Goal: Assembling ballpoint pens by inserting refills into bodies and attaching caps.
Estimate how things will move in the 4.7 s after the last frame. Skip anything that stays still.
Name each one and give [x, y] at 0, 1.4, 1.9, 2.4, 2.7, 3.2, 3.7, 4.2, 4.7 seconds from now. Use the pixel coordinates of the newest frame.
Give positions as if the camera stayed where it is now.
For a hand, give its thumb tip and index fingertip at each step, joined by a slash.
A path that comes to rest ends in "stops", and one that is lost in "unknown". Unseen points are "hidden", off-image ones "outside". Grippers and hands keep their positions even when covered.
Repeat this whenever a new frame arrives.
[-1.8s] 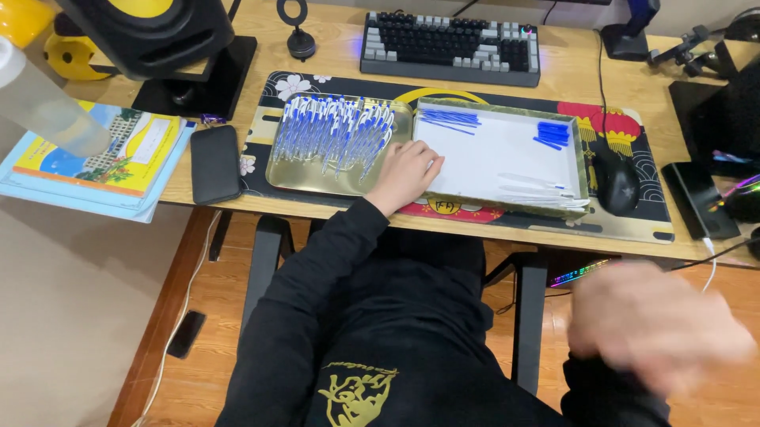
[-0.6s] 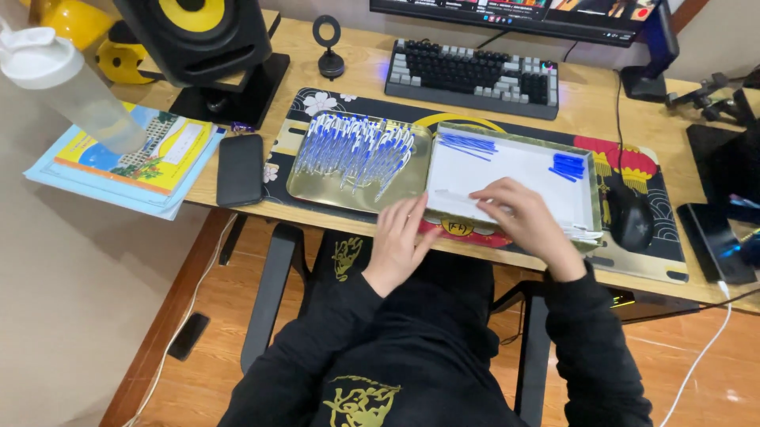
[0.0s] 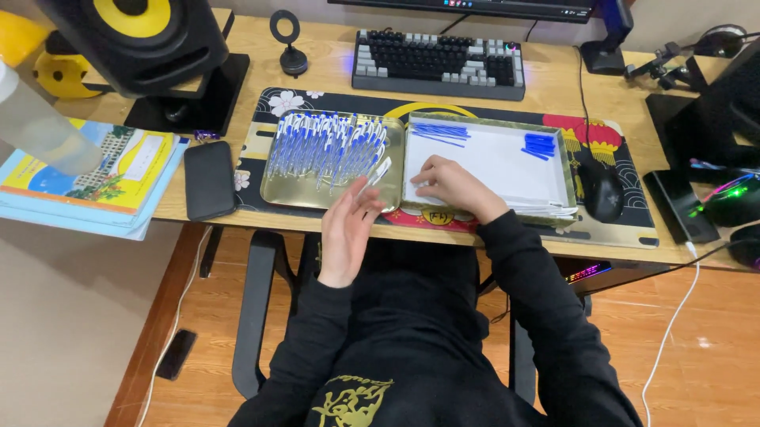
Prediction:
clear pen barrel with white clip: [370, 181] [412, 215] [409, 214] [400, 208] [400, 206] [387, 192] [394, 208] [407, 225] [409, 224]
thin blue ink refill: [439, 140] [439, 140] [439, 140] [439, 140] [439, 139] [449, 150] [478, 158] [458, 205] [459, 208]
left hand: [353, 195]/[364, 178] [405, 225]/[414, 210] [401, 224]/[412, 209] [399, 219]/[404, 202] [400, 217]/[402, 200] [388, 210]/[384, 190] [398, 215]/[397, 204] [408, 227]/[421, 210] [405, 229]/[426, 211]
right hand: [417, 193]/[412, 185] [435, 202]/[438, 196] [435, 197]/[437, 188] [488, 140]/[486, 136] [463, 149]/[459, 145] [466, 164]/[454, 152] [468, 183]/[454, 160] [465, 196]/[444, 201] [459, 200]/[446, 205]

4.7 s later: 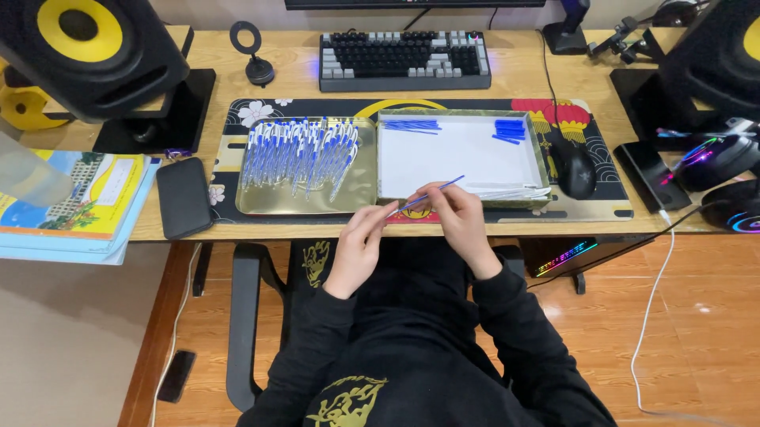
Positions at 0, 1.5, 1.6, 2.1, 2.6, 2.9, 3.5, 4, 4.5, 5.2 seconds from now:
clear pen barrel with white clip: [384, 217] [381, 219] [381, 218] [372, 222] [377, 216] [374, 215] [385, 233] [388, 238] stops
blue pen plunger cap: hidden hidden hidden [507, 138] [504, 138] [502, 146] [412, 226] [423, 230] [412, 225] [409, 228]
left hand: [381, 223]/[398, 202] [386, 221]/[398, 201] [386, 221]/[397, 201] [374, 212]/[372, 190] [381, 217]/[382, 194] [380, 216]/[381, 195] [405, 230]/[409, 220] [409, 235]/[411, 225] [408, 232]/[410, 222] [412, 236]/[410, 218]
right hand: [429, 188]/[417, 195] [573, 173]/[585, 157] [572, 174]/[585, 159] [595, 151]/[609, 140] [508, 143]/[502, 137] [508, 152]/[505, 142] [419, 228]/[410, 221] [415, 232]/[405, 221] [419, 223]/[416, 209] [414, 227]/[414, 220]

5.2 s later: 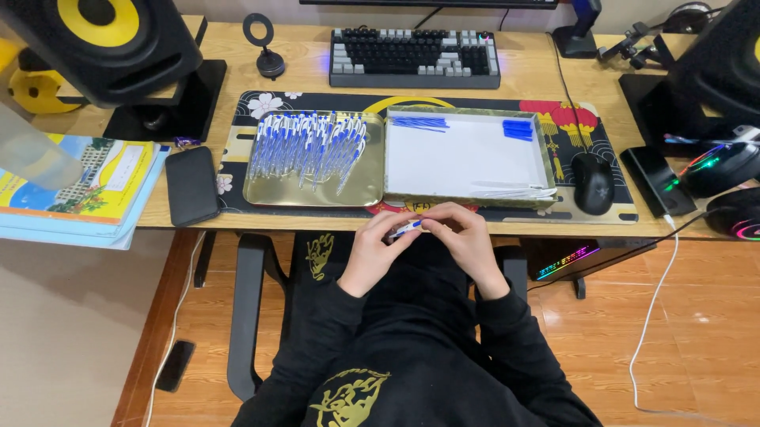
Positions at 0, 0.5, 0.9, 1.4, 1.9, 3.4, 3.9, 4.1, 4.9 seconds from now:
clear pen barrel with white clip: [401, 230] [400, 232] [402, 229] [404, 212] [397, 211] [400, 209] [397, 212] [394, 208] [307, 155]
left hand: [420, 232]/[419, 214] [414, 231]/[416, 215] [413, 230]/[413, 214] [399, 218]/[405, 206] [401, 218]/[396, 207] [396, 217]/[392, 208] [400, 218]/[397, 207] [394, 213]/[390, 207] [314, 147]/[312, 139]
right hand: [422, 222]/[423, 216] [417, 225]/[417, 220] [418, 223]/[418, 218] [429, 216]/[425, 203] [446, 213]/[432, 199] [434, 228]/[426, 198] [430, 229]/[419, 202] [440, 224]/[427, 205] [505, 243]/[477, 260]

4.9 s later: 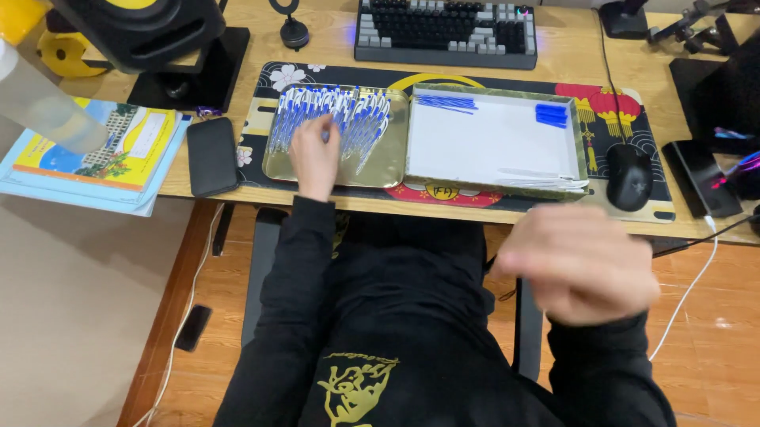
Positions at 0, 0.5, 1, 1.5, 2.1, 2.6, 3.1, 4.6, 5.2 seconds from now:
clear pen barrel with white clip: hidden hidden [539, 182] [433, 138] [347, 161] [365, 166] [365, 166] [411, 204] [413, 197]
left hand: [333, 124]/[331, 116] [329, 117]/[327, 111] [351, 117]/[356, 113] [419, 155]/[427, 139] [343, 173]/[338, 158] [356, 178]/[352, 163] [355, 179]/[352, 162] [423, 209]/[416, 198] [423, 202]/[416, 193]
right hand: [531, 243]/[499, 259] [519, 159]/[515, 160] [526, 168]/[520, 164] [446, 137]/[451, 117] [408, 178]/[411, 164] [416, 175]/[417, 167] [424, 162]/[425, 160] [435, 201]/[430, 194] [431, 202]/[425, 184]

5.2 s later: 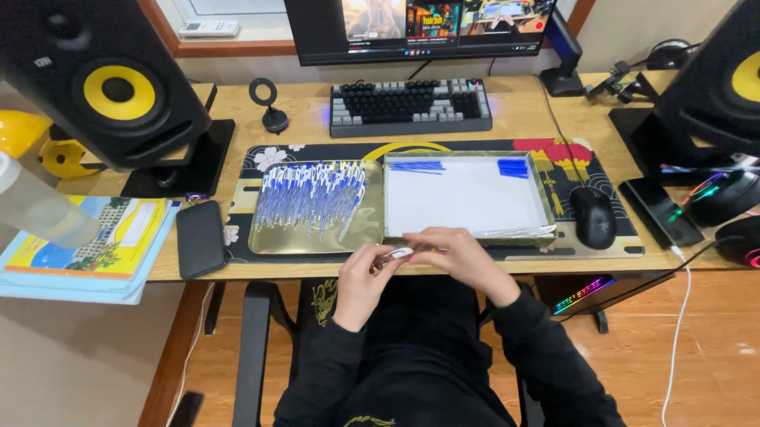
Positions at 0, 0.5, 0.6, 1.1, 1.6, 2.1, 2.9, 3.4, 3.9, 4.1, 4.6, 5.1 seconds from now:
clear pen barrel with white clip: [393, 256] [378, 253] [377, 253] [369, 248] [380, 247] [401, 252] [389, 257] [387, 267] [388, 269] [386, 272] [395, 279] [396, 279]
thin blue ink refill: hidden hidden hidden [413, 167] [444, 205] [451, 220] hidden hidden hidden hidden hidden hidden
blue pen plunger cap: hidden hidden hidden hidden hidden hidden hidden [510, 176] [488, 181] [453, 219] [424, 266] [423, 265]
left hand: [403, 260]/[395, 252] [390, 259]/[383, 250] [390, 258]/[383, 249] [385, 255]/[372, 242] [392, 246]/[397, 226] [418, 253]/[424, 237] [407, 253]/[409, 244] [405, 262]/[407, 253] [407, 264]/[408, 255] [407, 262]/[410, 257] [416, 274]/[419, 266] [417, 273]/[416, 263]
right hand: [409, 260]/[402, 243] [424, 175]/[427, 177] [424, 174]/[425, 175] [426, 176]/[418, 165] [442, 206]/[438, 203] [460, 214]/[470, 197] [434, 238]/[426, 221] [513, 181]/[511, 178] [491, 191]/[485, 177] [455, 223]/[445, 207] [428, 267]/[427, 258] [432, 262]/[433, 253]

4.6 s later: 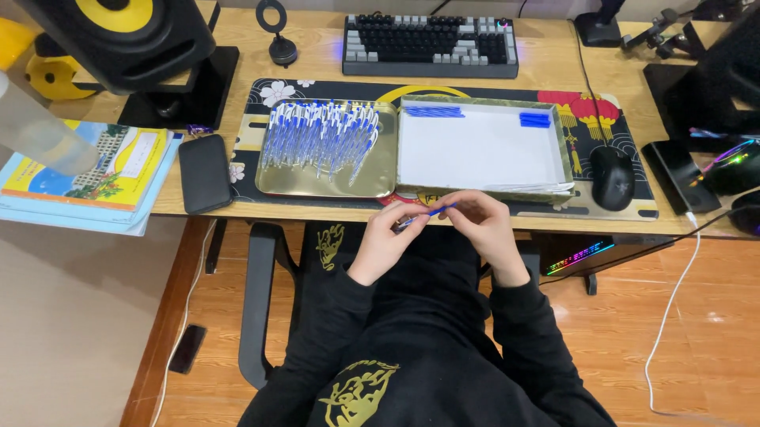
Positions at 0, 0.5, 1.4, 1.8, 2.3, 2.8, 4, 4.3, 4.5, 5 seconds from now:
clear pen barrel with white clip: [406, 222] [408, 221] [411, 223] [420, 223] [423, 216] [420, 211] stops
left hand: [429, 218]/[432, 210] [429, 217]/[430, 206] [431, 219]/[431, 209] [434, 226]/[438, 206] [429, 220]/[426, 209] [425, 216]/[418, 208] [422, 216]/[414, 200] [420, 216]/[410, 204] [422, 218]/[406, 208] [422, 217]/[408, 210]

